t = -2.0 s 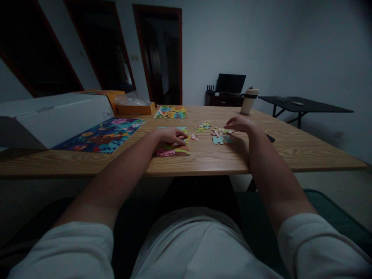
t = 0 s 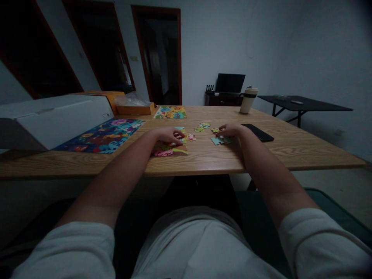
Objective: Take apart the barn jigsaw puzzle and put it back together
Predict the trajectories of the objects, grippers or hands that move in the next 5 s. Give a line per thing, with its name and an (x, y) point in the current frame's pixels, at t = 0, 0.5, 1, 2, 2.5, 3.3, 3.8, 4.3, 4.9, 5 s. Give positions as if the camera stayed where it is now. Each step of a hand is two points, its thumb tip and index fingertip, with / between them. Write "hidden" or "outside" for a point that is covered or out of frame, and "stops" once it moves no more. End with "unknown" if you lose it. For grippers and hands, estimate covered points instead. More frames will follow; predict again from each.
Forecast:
green puzzle piece: (216, 131) (214, 124) (194, 142) (192, 147) (192, 149) (190, 149) (189, 148) (191, 148) (187, 140) (187, 141)
right hand: (216, 137)/(219, 135) (213, 126)/(217, 130) (199, 145)/(189, 140) (198, 149)/(196, 146) (198, 154)/(191, 144) (187, 147)/(193, 146) (187, 151)/(193, 146) (194, 156)/(196, 148) (193, 142)/(191, 139) (193, 142)/(190, 141)

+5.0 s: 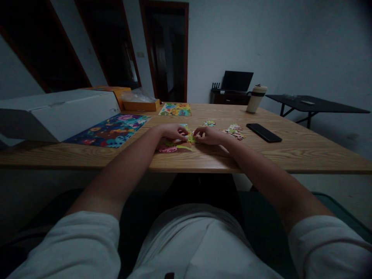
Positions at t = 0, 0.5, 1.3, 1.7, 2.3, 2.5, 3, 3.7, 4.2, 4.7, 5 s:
pink spotted puzzle piece: hidden hidden hidden hidden hidden hidden (223, 131) (219, 128) (206, 133) (204, 140) (210, 137)
left hand: (187, 141)/(189, 136) (189, 141)/(190, 135) (189, 141)/(190, 134) (187, 143)/(189, 135) (185, 137)/(187, 127) (183, 136)/(183, 130) (184, 136)/(183, 134) stops
right hand: (197, 140)/(194, 138) (200, 142)/(199, 139) (199, 143)/(198, 140) (225, 120)/(224, 119) (214, 128)/(211, 125) (228, 124)/(227, 119) (223, 136)/(223, 130) (216, 123)/(218, 122) (205, 128)/(203, 128) (204, 140)/(201, 137) (208, 134)/(206, 134)

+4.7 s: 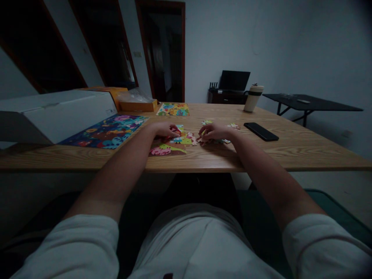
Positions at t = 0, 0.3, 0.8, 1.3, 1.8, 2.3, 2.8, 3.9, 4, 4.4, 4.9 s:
partly assembled barn puzzle: (165, 141) (165, 141) (165, 141) (165, 141) (165, 141) (167, 142) (161, 141) (158, 137) stops
pink spotted puzzle piece: (202, 139) (208, 137) (216, 130) (216, 130) (216, 131) (217, 131) (218, 124) (209, 135) (208, 136) (203, 139) (205, 133)
pink and brown puzzle piece: (236, 136) (236, 136) (236, 136) (234, 133) (208, 131) (205, 136) (205, 136) (200, 137) (200, 138) (198, 140) (200, 143)
left hand: (180, 137)/(180, 134) (180, 137)/(179, 134) (180, 137)/(180, 134) (180, 137)/(179, 134) (179, 137)/(179, 133) (192, 145)/(193, 135) (183, 147)/(187, 136) (201, 145)/(205, 135) (202, 145)/(204, 138) (203, 140)/(204, 132) (201, 149)/(200, 144)
right hand: (202, 140)/(199, 137) (206, 134)/(204, 134) (228, 131)/(229, 129) (229, 132)/(229, 129) (208, 127)/(208, 127) (215, 134)/(216, 130) (217, 126)/(217, 124) unknown

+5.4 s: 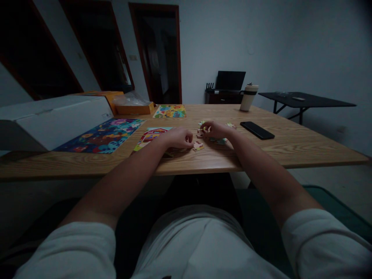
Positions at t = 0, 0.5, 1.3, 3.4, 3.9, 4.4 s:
left hand: (194, 146)/(189, 145) (200, 148)/(197, 146) (203, 150)/(205, 142) (194, 132)/(194, 125) (191, 129)/(192, 121) (190, 140)/(192, 135)
right hand: (202, 136)/(201, 131) (204, 131)/(200, 129) (207, 137)/(203, 137) (228, 142)/(233, 142) (222, 130)/(217, 122) (202, 142)/(200, 134)

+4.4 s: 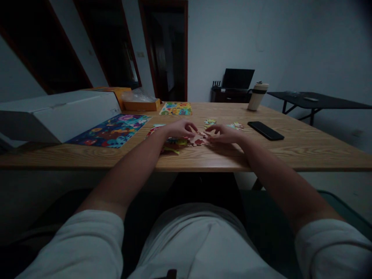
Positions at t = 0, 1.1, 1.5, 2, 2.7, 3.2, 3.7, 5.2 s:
left hand: (195, 138)/(197, 133) (193, 148)/(196, 142) (193, 144)/(203, 139) (191, 134)/(201, 128) (194, 134)/(204, 131) (200, 147)/(200, 138) (197, 144)/(200, 135) (195, 147)/(197, 142)
right hand: (207, 140)/(205, 133) (210, 146)/(206, 138) (211, 146)/(206, 138) (212, 144)/(208, 137) (212, 144)/(208, 137) (213, 144)/(208, 137) (215, 144)/(210, 137) (209, 144)/(207, 142)

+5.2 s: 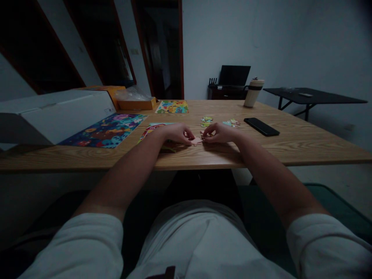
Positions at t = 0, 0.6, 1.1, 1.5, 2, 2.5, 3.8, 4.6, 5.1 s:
light blue puzzle piece: (227, 124) (227, 124) (227, 124) (227, 124) (227, 123) (217, 129) (217, 129) (217, 129) hidden
green and yellow puzzle piece: hidden hidden (235, 121) (235, 121) (233, 117) (232, 112) (229, 119) hidden hidden
pink and red puzzle piece: hidden hidden (234, 125) (234, 125) (234, 125) (234, 125) (233, 124) (222, 114) (192, 142)
right hand: (205, 141)/(203, 139) (202, 144)/(201, 142) (234, 104)/(231, 103) (236, 113)/(234, 112) (230, 129)/(233, 127) (236, 112)/(237, 112) (230, 124)/(235, 109) (223, 112)/(223, 106) (194, 140)/(192, 140)

